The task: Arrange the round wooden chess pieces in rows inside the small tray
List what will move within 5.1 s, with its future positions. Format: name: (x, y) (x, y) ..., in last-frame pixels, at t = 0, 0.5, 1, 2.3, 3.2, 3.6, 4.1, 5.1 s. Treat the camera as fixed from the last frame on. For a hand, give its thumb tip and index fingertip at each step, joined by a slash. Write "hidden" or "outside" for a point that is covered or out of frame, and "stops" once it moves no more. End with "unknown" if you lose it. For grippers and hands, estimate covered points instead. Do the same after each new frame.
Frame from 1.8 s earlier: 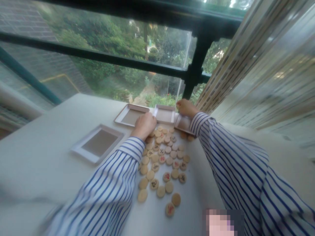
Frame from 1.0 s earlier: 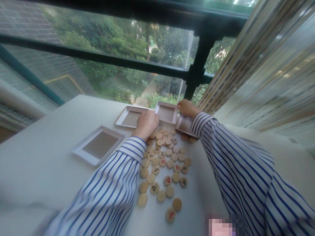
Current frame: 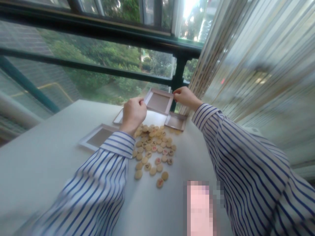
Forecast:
small white square tray with brown base: (158, 102) (170, 105) (182, 112) (204, 137) (207, 151) (204, 156) (201, 157) (202, 158)
left hand: (143, 103)/(145, 101) (153, 106)/(154, 104) (165, 113)/(164, 111) (189, 140)/(184, 132) (194, 156)/(191, 150) (192, 161)/(190, 155) (191, 162)/(191, 158) (191, 166)/(192, 160)
right hand: (176, 96)/(173, 97) (190, 99)/(185, 97) (203, 105)/(197, 103) (223, 134)/(220, 124) (223, 157)/(218, 145) (219, 161)/(213, 151) (216, 162)/(211, 153) (218, 168)/(214, 160)

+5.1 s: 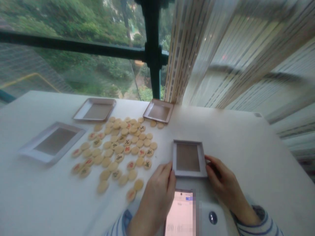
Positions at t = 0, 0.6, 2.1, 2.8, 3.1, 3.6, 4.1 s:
left hand: (173, 172)/(177, 162) (175, 175)/(180, 168) (176, 178)/(180, 168) (174, 175)/(179, 164) (172, 174)/(177, 164) (172, 175)/(177, 165) (171, 177)/(174, 164)

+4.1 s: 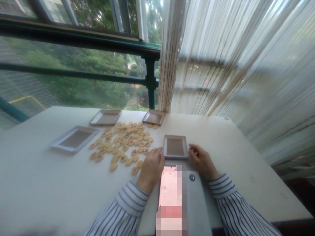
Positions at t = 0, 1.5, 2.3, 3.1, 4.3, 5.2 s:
round wooden chess piece with black character: (99, 157) (99, 157) (98, 159) (99, 157) (122, 155) (151, 149)
left hand: (162, 155)/(164, 148) (94, 166)/(93, 160) (91, 166)/(97, 161) (89, 165)/(97, 157) (117, 155)/(124, 153) (147, 148)/(150, 148)
right hand: (192, 152)/(189, 146) (122, 161)/(124, 161) (96, 163)/(106, 159) (97, 161)/(103, 156) (123, 160)/(124, 155) (152, 155)/(151, 148)

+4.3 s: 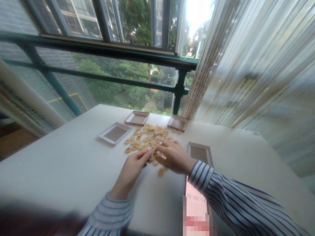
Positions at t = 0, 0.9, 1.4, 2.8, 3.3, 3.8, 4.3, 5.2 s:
round wooden chess piece with black character: (154, 153) (180, 153) (192, 151) (202, 154) (203, 154) (203, 155) (203, 156) (205, 158)
left hand: (152, 153)/(155, 152) (178, 151)/(178, 152) (191, 150)/(192, 151) (200, 154)/(200, 155) (203, 155)/(202, 152) (202, 156)/(202, 155) (202, 156)/(202, 157) (204, 158)/(204, 157)
right hand: (157, 158)/(156, 154) (181, 159)/(180, 152) (193, 158)/(191, 152) (205, 159)/(202, 153) (206, 160)/(203, 152) (206, 161)/(203, 153) (206, 162)/(203, 154) (208, 158)/(202, 157)

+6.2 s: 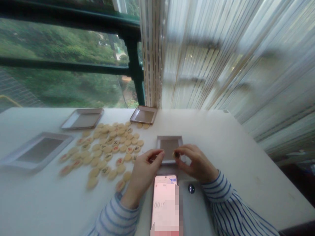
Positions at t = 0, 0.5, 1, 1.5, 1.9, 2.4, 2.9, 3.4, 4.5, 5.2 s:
round wooden chess piece with black character: (177, 154) (182, 153) (182, 155) (182, 157) (181, 157) stops
left hand: (164, 155)/(164, 152) (157, 155)/(156, 148) (157, 157)/(158, 148) (157, 157)/(158, 149) (157, 156)/(157, 148) (157, 156)/(158, 149) (157, 156)/(158, 148) (157, 156)/(158, 149) (178, 157)/(182, 158) (178, 157)/(182, 161)
right hand: (179, 161)/(174, 154) (185, 159)/(181, 154) (185, 160)/(179, 155) (184, 162)/(179, 157) (184, 163)/(180, 157) (184, 161)/(180, 156) (184, 159)/(181, 156) (184, 158)/(179, 158) (189, 156)/(182, 146) (188, 157)/(181, 147)

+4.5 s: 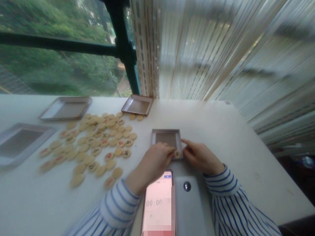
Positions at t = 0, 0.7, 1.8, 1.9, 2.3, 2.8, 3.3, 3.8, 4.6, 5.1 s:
left hand: (174, 153)/(179, 153) (174, 153)/(178, 157) (173, 149)/(176, 150) (169, 146)/(172, 145) (150, 149)/(149, 139) (147, 152)/(149, 145) (149, 153)/(150, 145) stops
right hand: (186, 151)/(179, 141) (185, 152)/(178, 141) (185, 153)/(178, 142) (185, 152)/(177, 141) (185, 153)/(178, 141) (182, 155)/(175, 150) (181, 155)/(174, 151) (180, 155)/(174, 151) (175, 153)/(177, 153) (175, 153)/(177, 154)

